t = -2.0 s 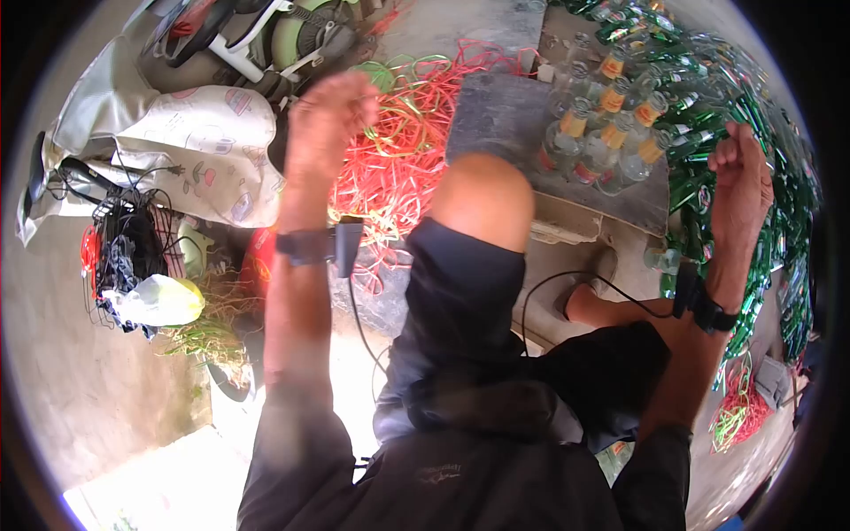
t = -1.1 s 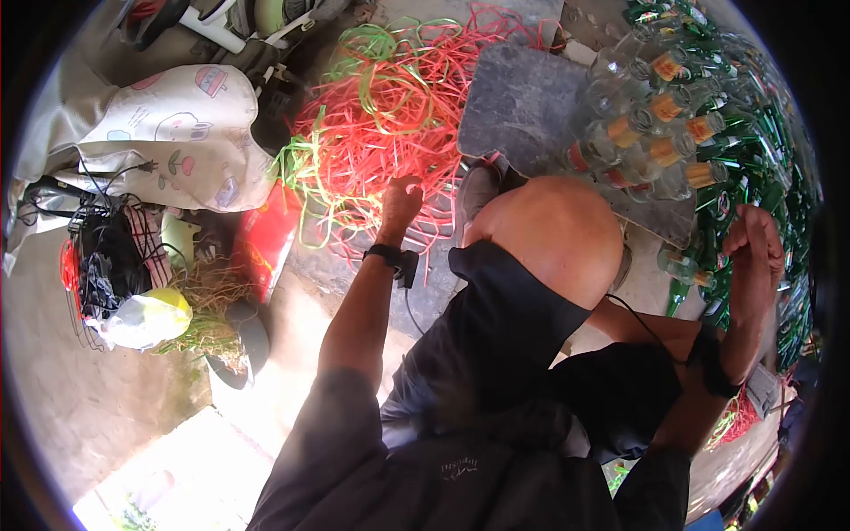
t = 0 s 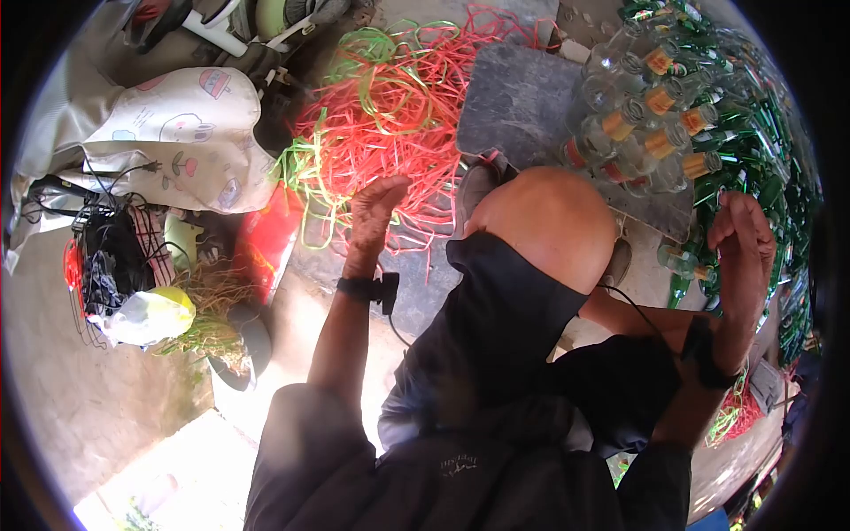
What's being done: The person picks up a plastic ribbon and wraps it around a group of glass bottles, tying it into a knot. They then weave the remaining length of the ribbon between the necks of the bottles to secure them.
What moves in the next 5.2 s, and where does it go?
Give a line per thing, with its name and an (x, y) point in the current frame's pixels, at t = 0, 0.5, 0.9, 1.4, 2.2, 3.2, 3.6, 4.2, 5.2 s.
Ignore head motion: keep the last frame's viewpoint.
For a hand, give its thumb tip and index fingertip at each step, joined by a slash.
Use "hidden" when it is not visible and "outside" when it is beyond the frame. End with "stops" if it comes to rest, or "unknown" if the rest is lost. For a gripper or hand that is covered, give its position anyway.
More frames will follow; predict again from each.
red plastic ribbon: (405, 186) (353, 225) (408, 259) (579, 206) (559, 129) (711, 207) (592, 347) (721, 318) (696, 239)
left hand: (403, 190)/(406, 178) (345, 216)/(337, 202) (405, 374)/(380, 354) (440, 259)/(450, 242) (410, 309)/(413, 298) (431, 296)/(434, 288) (519, 373)/(525, 356) (435, 307)/(439, 297) (444, 293)/(458, 274)
right hand: (739, 202)/(721, 194) (671, 236)/(657, 222) (438, 306)/(425, 248) unknown

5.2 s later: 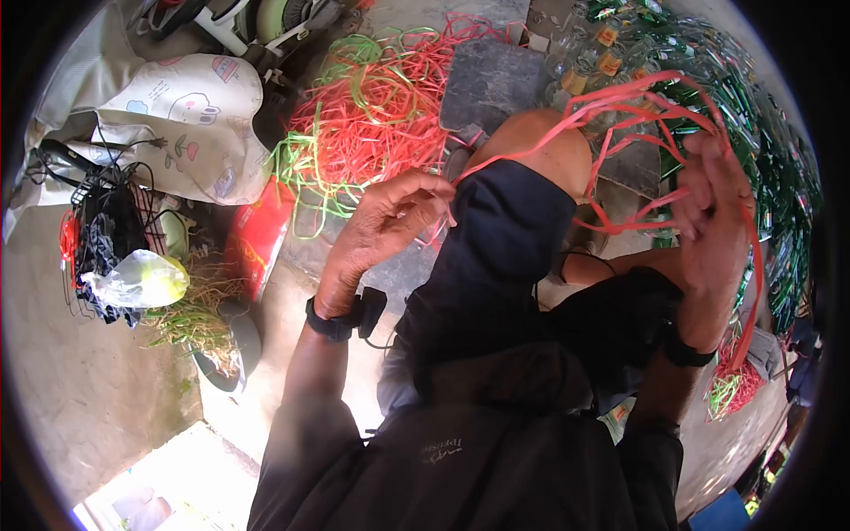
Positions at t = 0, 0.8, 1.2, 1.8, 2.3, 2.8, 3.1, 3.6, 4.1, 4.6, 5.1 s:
red plastic ribbon: (631, 106) (723, 216) (680, 194) (586, 268) (676, 223) (698, 252) (681, 245) (673, 263) (652, 300) (726, 311) (749, 323)
left hand: (439, 205)/(450, 189) (448, 205)/(450, 196) (515, 248)/(513, 235) (563, 286)/(566, 277) (479, 232)/(475, 224) (402, 201)/(401, 197) (387, 190)/(387, 188) (551, 292)/(549, 283) (528, 287)/(529, 278) (402, 221)/(403, 214) (373, 204)/(382, 198)

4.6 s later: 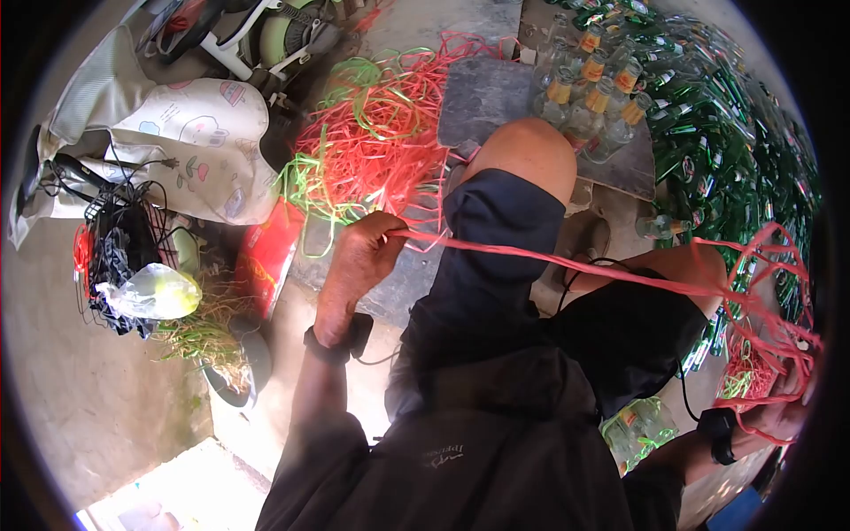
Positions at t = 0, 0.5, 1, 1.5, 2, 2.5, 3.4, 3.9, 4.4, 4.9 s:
red plastic ribbon: (717, 293) (747, 306) hidden (757, 290) (710, 262) (737, 234) (685, 252) (702, 255) (736, 226) (697, 105)
left hand: (402, 234)/(403, 227) (375, 219)/(383, 213) (409, 132)/(415, 149) (594, 117)/(583, 132) (709, 177)/(683, 173) (697, 234)/(690, 232) (609, 262)/(601, 266) (598, 240)/(592, 251) (634, 200)/(632, 211) (543, 1)/(549, 19)

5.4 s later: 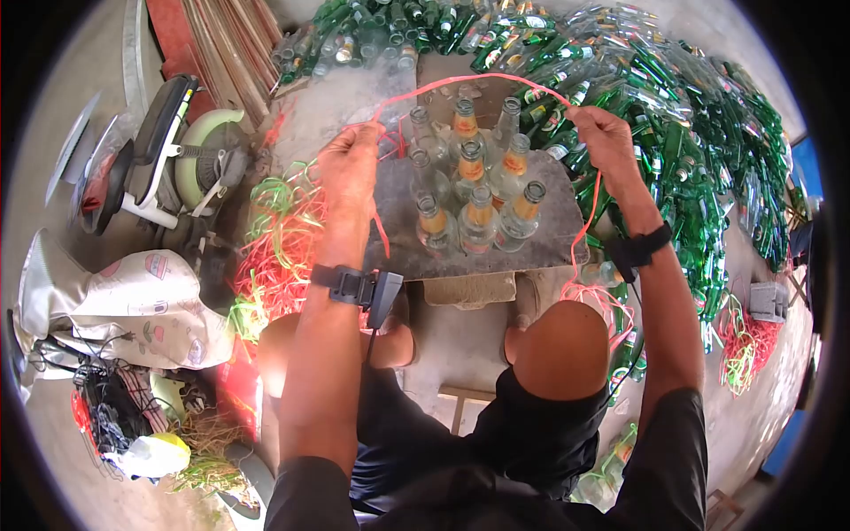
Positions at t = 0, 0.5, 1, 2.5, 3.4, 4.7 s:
red plastic ribbon: (518, 78) (555, 238) (547, 249) (537, 243) (537, 247) (524, 258)
left hand: (373, 122)/(381, 130) (401, 185)/(400, 194) (409, 201)/(414, 203) (414, 249)/(422, 258) (455, 271)/(463, 268) (517, 251)/(525, 253)
right hand: (572, 112)/(566, 120) (527, 157)/(526, 161) (528, 172)/(525, 175) (539, 230)/(535, 243) (539, 289)/(543, 284) (534, 303)/(531, 307)

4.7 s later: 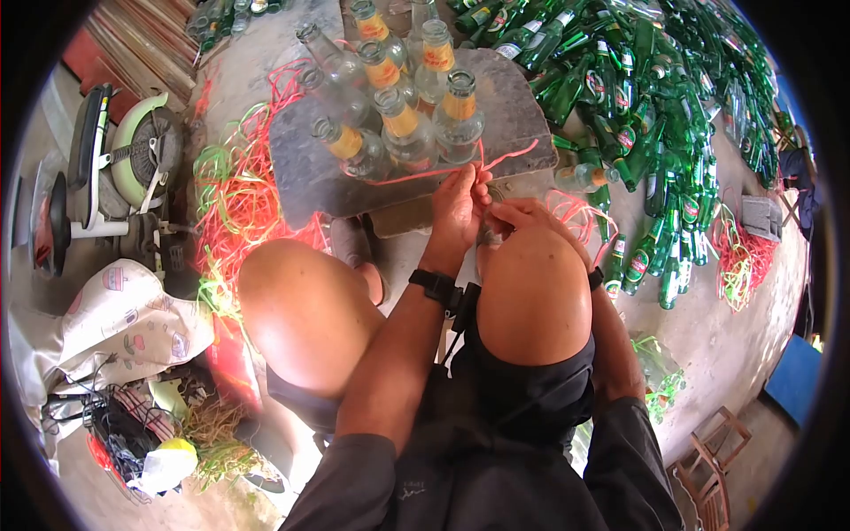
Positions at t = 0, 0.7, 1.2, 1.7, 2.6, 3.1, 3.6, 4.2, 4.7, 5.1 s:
red plastic ribbon: (478, 169) (481, 162) (485, 160) (472, 162) (483, 146) (476, 158) (473, 152) (466, 157) stops
left hand: (468, 162)/(479, 163) (482, 159)/(483, 160) (489, 159)/(488, 150) (493, 154)/(493, 151) (483, 153)/(492, 157) (482, 155)/(473, 165) (471, 157)/(464, 162) (467, 162)/(468, 161) stops
right hand: (496, 221)/(495, 225) (506, 156)/(501, 166) (507, 150)/(504, 161) (489, 135)/(490, 148) (503, 150)/(491, 157) (499, 144)/(499, 143) (497, 143)/(497, 143) (485, 156)/(483, 157) stops

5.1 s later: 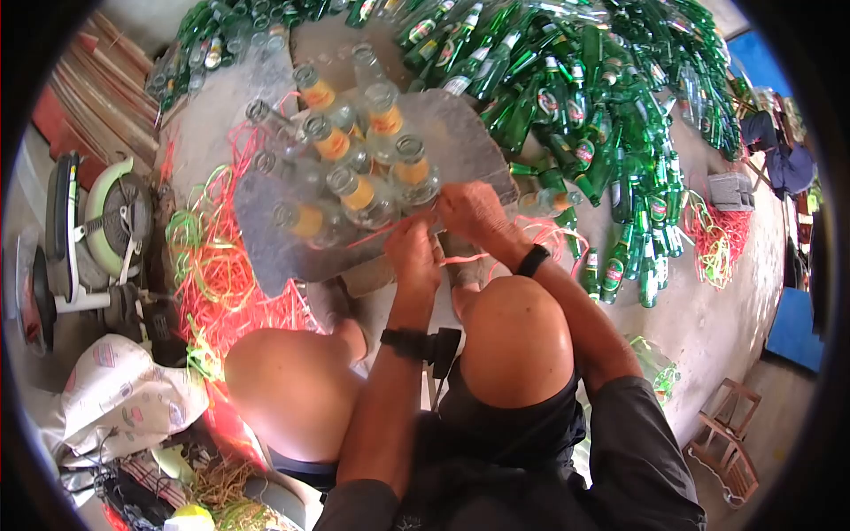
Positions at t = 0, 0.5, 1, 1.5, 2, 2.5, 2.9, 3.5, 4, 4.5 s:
left hand: (427, 214)/(429, 214) (426, 216)/(429, 216) (428, 217)/(428, 229) (442, 219)/(445, 222) (439, 221)/(442, 223) (433, 220)/(430, 210) (436, 218)/(435, 211) stops
right hand: (441, 200)/(448, 203) (444, 200)/(450, 204) (447, 206)/(455, 218) (441, 212)/(441, 223) (441, 214)/(441, 222) (441, 212)/(440, 223) (442, 215)/(440, 225) (445, 216)/(439, 223) (452, 215)/(445, 213) (451, 215)/(445, 217)

